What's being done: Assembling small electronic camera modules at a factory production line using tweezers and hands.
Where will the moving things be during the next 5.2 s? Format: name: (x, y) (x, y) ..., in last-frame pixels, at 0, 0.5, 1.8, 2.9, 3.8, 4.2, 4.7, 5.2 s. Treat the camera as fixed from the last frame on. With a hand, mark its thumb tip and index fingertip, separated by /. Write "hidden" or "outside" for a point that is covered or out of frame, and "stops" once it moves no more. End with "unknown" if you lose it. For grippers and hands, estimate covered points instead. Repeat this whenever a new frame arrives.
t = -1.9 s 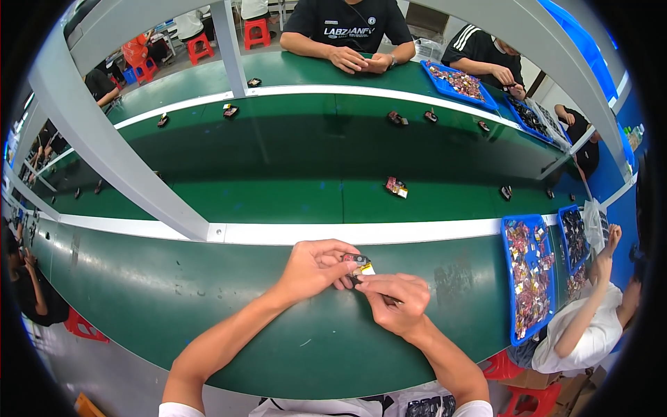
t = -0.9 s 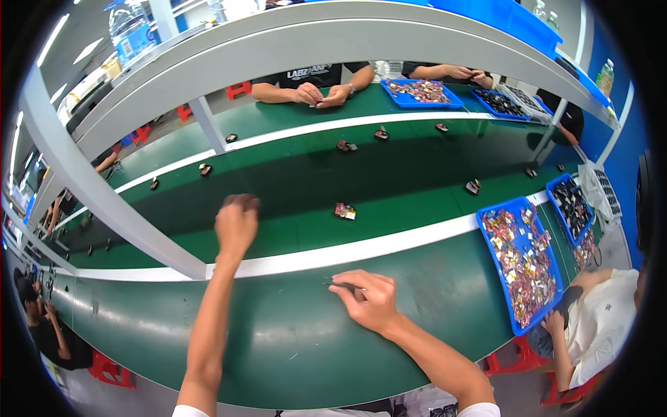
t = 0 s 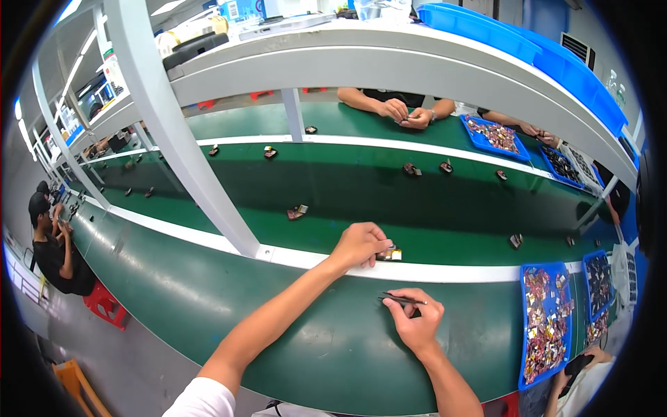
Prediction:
black tweezers: (402, 299) (423, 290) (419, 289) (422, 289) (419, 294) (416, 298) stops
small black camera module with battery: (389, 253) (383, 282) (385, 277) stops
left hand: (389, 243)/(383, 244) (383, 279)/(383, 278) (380, 281)/(382, 276) (384, 280)/(385, 274) (385, 280)/(390, 276) (384, 278)/(390, 275) stops
right hand: (389, 300)/(396, 294) (405, 292)/(413, 287) (400, 291)/(406, 286) (405, 291)/(409, 286) (401, 294)/(408, 290) stops

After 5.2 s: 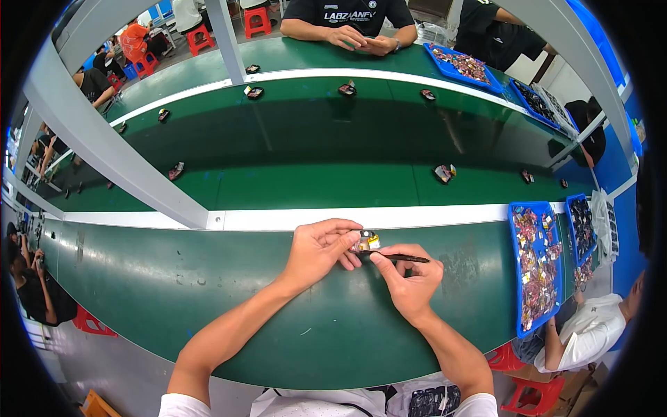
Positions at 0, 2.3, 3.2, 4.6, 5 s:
black tweezers: (399, 257) (380, 252) stops
small black camera module with battery: (366, 243) (343, 238) stops
left hand: (355, 234)/(360, 228) (338, 224)/(341, 226) stops

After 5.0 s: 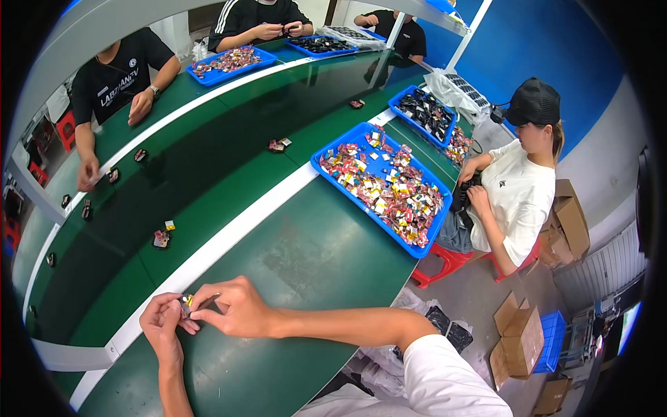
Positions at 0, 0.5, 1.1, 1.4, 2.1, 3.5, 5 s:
black tweezers: (205, 303) (204, 304) (207, 303) (224, 296) (227, 289) (232, 297) (221, 286)
small black camera module with battery: (185, 305) (187, 305) (188, 304) (193, 305) (192, 304) (201, 300) (121, 267)
right hand: (197, 312)/(195, 306) (197, 312)/(194, 306) (196, 311)/(194, 303) (210, 306)/(209, 300) (212, 301)/(214, 294) (217, 305)/(214, 301) (211, 293)/(210, 286)

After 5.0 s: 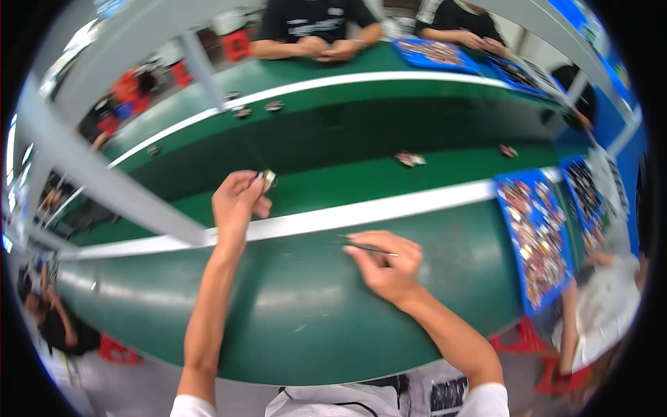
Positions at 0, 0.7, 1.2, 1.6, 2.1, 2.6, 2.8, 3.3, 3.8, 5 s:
black tweezers: (367, 247) (369, 247) (344, 246) (356, 241) (400, 225) (384, 241) (383, 242) (396, 234) (404, 235) (429, 244)
small black camera module with battery: (266, 180) (227, 177) (214, 181) (203, 184) stops
small black camera module with battery: (293, 182) (293, 182) (231, 191) (297, 205) (331, 239) (344, 241) (348, 243) (360, 243) (369, 242) (393, 236)
left hand: (259, 180)/(260, 176) (227, 168)/(221, 172) (219, 187)/(216, 191) (268, 194)/(271, 196) (325, 230)/(329, 229) (336, 233)/(337, 231) (339, 235)/(340, 232) (351, 236)/(353, 232) (358, 236)/(366, 231) (381, 228)/(391, 224)
right hand: (351, 248)/(358, 242) (355, 247)/(360, 242) (332, 249)/(341, 244) (342, 244)/(352, 238) (381, 232)/(390, 225) (366, 247)/(374, 242) (367, 249)/(373, 243) (378, 242)/(383, 236) (386, 244)/(392, 235) (407, 245)/(415, 242)

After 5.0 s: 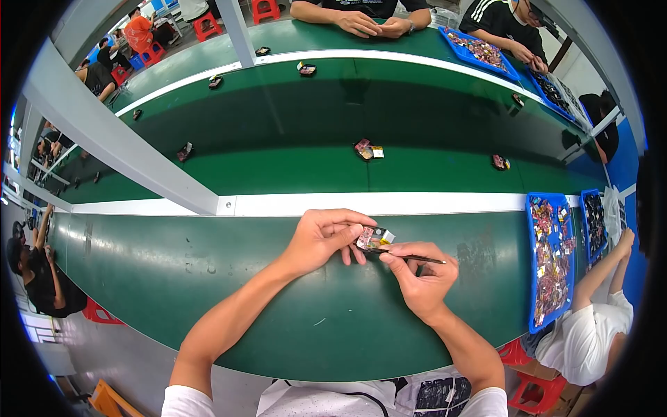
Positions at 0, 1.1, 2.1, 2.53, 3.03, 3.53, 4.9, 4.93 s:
black tweezers: (411, 256) (435, 248) (446, 262) (452, 265) (455, 272) (474, 249) (479, 238) (480, 237)
small black camera module with battery: (373, 239) (404, 242) (428, 241) (441, 243) (447, 248) (400, 160) (282, 134) (282, 134)
small black camera module with battery: (367, 150) (367, 150) (367, 150) (367, 150) (367, 150) hidden (388, 176) (394, 178)
left hand: (361, 227)/(373, 224) (388, 236)/(396, 229) (413, 239)/(415, 230) (420, 232)/(420, 228) (424, 240)/(422, 234) (375, 165)/(369, 161) (389, 171)/(381, 162) (394, 175)/(386, 166)
right hand: (385, 253)/(395, 251) (411, 252)/(419, 246) (425, 257)/(432, 257) (434, 256)/(439, 259) (440, 262)/(445, 264) (455, 247)/(468, 245) (466, 243)/(476, 239) (467, 241)/(477, 239)

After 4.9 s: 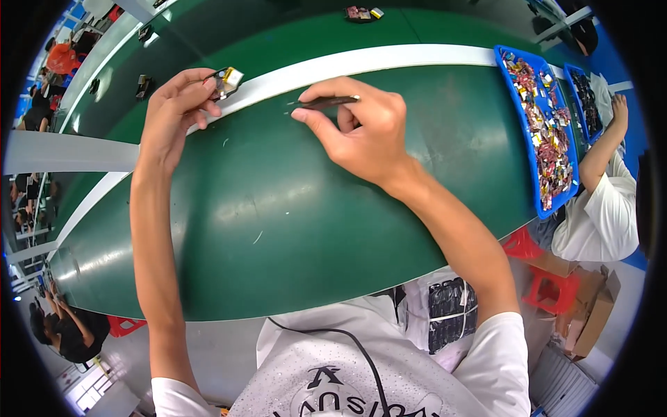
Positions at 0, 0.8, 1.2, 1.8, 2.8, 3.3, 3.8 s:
black tweezers: (325, 102) (357, 107) (358, 115) (362, 108) (381, 116) (390, 115) (396, 106)
small black camera module with battery: (226, 81) (297, 119) (301, 122) (310, 117) (329, 113) (339, 107) (348, 105)
left hand: (214, 81)/(216, 75) (293, 120)/(289, 114) (297, 125)/(294, 118) (307, 127)/(306, 109) (320, 116)/(330, 105) (327, 109)/(339, 97) (335, 105)/(346, 96)
right hand: (309, 113)/(317, 106) (334, 117)/(344, 102) (333, 128)/(342, 119) (339, 122)/(345, 111) (352, 124)/(363, 117) (362, 123)/(371, 116) (369, 115)/(380, 106)

